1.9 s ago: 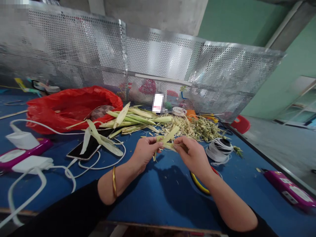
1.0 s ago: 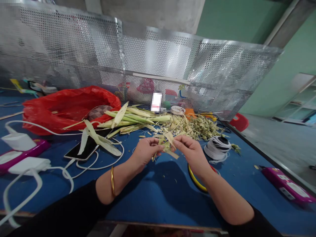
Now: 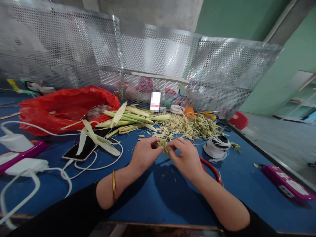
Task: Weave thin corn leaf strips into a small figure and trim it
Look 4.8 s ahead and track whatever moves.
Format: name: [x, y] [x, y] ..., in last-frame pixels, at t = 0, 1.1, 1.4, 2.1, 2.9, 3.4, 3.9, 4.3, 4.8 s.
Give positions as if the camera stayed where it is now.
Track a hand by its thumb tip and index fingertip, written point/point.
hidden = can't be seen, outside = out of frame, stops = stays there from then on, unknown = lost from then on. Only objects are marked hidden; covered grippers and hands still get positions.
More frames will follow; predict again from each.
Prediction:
woven corn leaf strip figure: [163, 145] [162, 146] [165, 148] [170, 153] [176, 162] [174, 161] [168, 153] [168, 151] [158, 136]
left hand: [163, 148]/[165, 145] [161, 149]/[167, 141] [162, 152]/[169, 146] [168, 155]/[172, 148] [175, 165]/[178, 170] [180, 168]/[175, 172] [176, 156]/[169, 164] [177, 156]/[169, 165] [165, 141]/[164, 141]
right hand: [170, 148]/[167, 151] [168, 148]/[161, 149] [169, 149]/[168, 145] [169, 144]/[171, 151] [177, 135]/[179, 142] [179, 134]/[181, 141] [171, 140]/[171, 146] [175, 136]/[171, 139] [161, 148]/[160, 154]

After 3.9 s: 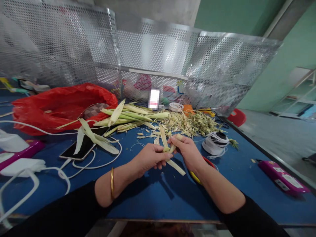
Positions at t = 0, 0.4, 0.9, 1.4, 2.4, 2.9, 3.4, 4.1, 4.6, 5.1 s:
woven corn leaf strip figure: [167, 151] [166, 149] [156, 134] [158, 135] [157, 137] [163, 143] [164, 147] [166, 157] [168, 161] [163, 144]
left hand: [174, 154]/[168, 161] [176, 154]/[167, 162] [164, 139]/[162, 139] [162, 136]/[161, 137] [165, 138]/[159, 147] [168, 138]/[165, 151] [170, 149]/[167, 154] [174, 154]/[169, 164] [176, 164]/[170, 171] [164, 139]/[168, 147]
right hand: [169, 138]/[169, 144] [173, 134]/[170, 137] [160, 146]/[158, 152] [155, 155]/[158, 166] [165, 147]/[169, 157] [170, 136]/[171, 145] [168, 139]/[169, 144] [166, 145]/[166, 150] [168, 144]/[171, 151] [179, 129]/[178, 133]

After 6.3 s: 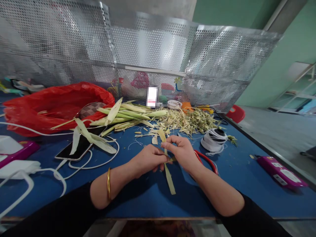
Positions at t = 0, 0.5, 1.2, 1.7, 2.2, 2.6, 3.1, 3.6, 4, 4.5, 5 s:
woven corn leaf strip figure: [166, 159] [168, 161] [166, 149] [161, 139] [159, 135] [157, 136] [157, 135] [157, 135] [157, 137] [160, 145] [160, 149]
left hand: [171, 159]/[168, 168] [175, 162]/[172, 170] [170, 147]/[167, 155] [167, 141]/[167, 144] [164, 140]/[164, 138] [160, 138]/[158, 136] [164, 139]/[159, 145] [160, 135]/[158, 142] [162, 138]/[160, 140] [166, 146]/[165, 147] [168, 147]/[162, 152]
right hand: [161, 143]/[166, 149] [161, 142]/[164, 148] [165, 137]/[166, 144] [178, 129]/[177, 128] [159, 147]/[163, 156] [158, 149]/[161, 158] [162, 144]/[163, 153] [162, 147]/[165, 158] [161, 150]/[163, 159] [168, 135]/[166, 138] [171, 129]/[173, 146]

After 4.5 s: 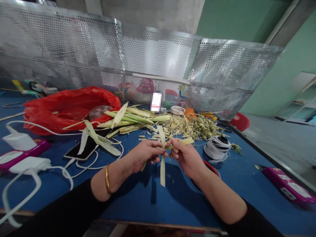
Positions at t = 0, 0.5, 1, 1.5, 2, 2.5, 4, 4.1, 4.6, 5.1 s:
woven corn leaf strip figure: [164, 149] [163, 153] [165, 155] [167, 160] [163, 139] [163, 140] [156, 146] [156, 146] [159, 154] [162, 162]
left hand: [170, 150]/[169, 151] [171, 152]/[165, 157] [172, 154]/[168, 160] [174, 160]/[171, 167] [167, 143]/[168, 140] [170, 144]/[169, 143] [159, 145]/[158, 145] [159, 146]/[160, 147] [163, 155]/[162, 161] [167, 159]/[163, 171]
right hand: [172, 140]/[169, 143] [175, 134]/[177, 151] [173, 139]/[172, 138] [167, 144]/[171, 150] [159, 153]/[159, 155] [164, 150]/[162, 156] [156, 154]/[159, 168] [159, 149]/[161, 159] [165, 142]/[164, 151] [160, 151]/[163, 158]

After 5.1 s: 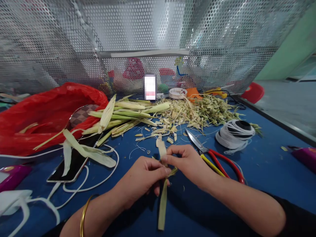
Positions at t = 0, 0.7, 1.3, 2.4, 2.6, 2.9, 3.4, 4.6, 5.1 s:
woven corn leaf strip figure: [166, 172] [168, 172] [162, 160] [155, 152] [156, 151] [155, 147] [155, 147] [162, 162] [171, 161]
left hand: [172, 168]/[170, 185] [176, 170]/[175, 186] [167, 159]/[168, 161] [158, 151]/[156, 153] [159, 150]/[158, 152] [158, 147]/[156, 148] [156, 146]/[159, 148] [166, 155]/[163, 162] [153, 142]/[152, 141]
right hand: [162, 158]/[167, 166] [165, 152]/[171, 162] [167, 154]/[171, 161] [161, 163]/[168, 172] [166, 159]/[172, 167] [165, 155]/[164, 156] [167, 149]/[165, 153] [166, 146]/[168, 152] [174, 142]/[173, 149]

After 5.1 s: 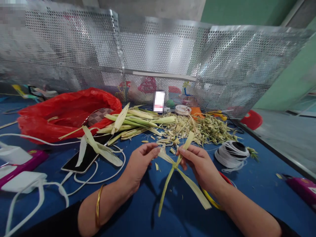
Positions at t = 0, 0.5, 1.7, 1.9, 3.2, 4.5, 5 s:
woven corn leaf strip figure: [175, 165] [168, 160] [172, 177] [165, 165] [170, 162] [168, 161] [165, 156]
left hand: [162, 146]/[159, 146] [167, 154]/[162, 164] [177, 175]/[170, 190] [171, 161]/[169, 172] [171, 164]/[174, 162] [173, 168]/[174, 166] [168, 155]/[165, 154]
right hand: [180, 149]/[177, 156] [177, 154]/[175, 144] [170, 166]/[174, 174] [170, 173]/[166, 174] [173, 157]/[175, 165] [175, 159]/[178, 166] [174, 158]/[172, 156]

